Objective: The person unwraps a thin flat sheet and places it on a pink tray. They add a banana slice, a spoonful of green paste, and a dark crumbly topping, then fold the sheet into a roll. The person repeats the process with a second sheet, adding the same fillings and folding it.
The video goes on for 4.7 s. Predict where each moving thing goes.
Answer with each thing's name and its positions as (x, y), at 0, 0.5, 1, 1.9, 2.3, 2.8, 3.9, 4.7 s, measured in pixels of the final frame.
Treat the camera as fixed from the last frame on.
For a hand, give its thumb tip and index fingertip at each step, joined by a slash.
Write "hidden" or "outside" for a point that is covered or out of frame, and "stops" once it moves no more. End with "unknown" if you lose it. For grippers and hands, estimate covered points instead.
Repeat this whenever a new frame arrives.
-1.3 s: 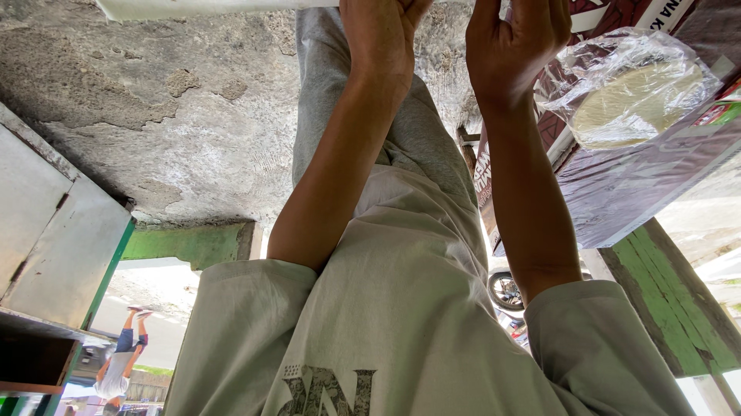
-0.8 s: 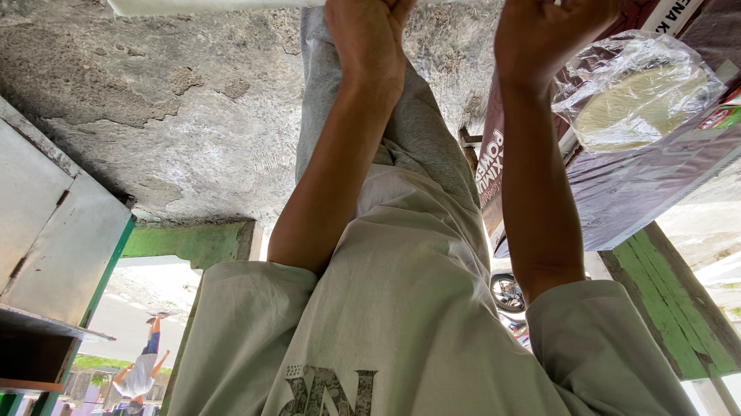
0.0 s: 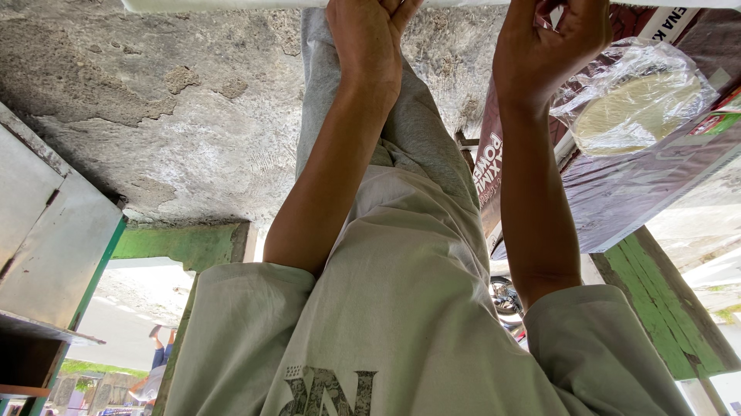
left hand: outside/(376, 16) outside outside outside outside outside outside outside
right hand: outside/(533, 3) outside/(527, 2) outside outside outside outside outside outside

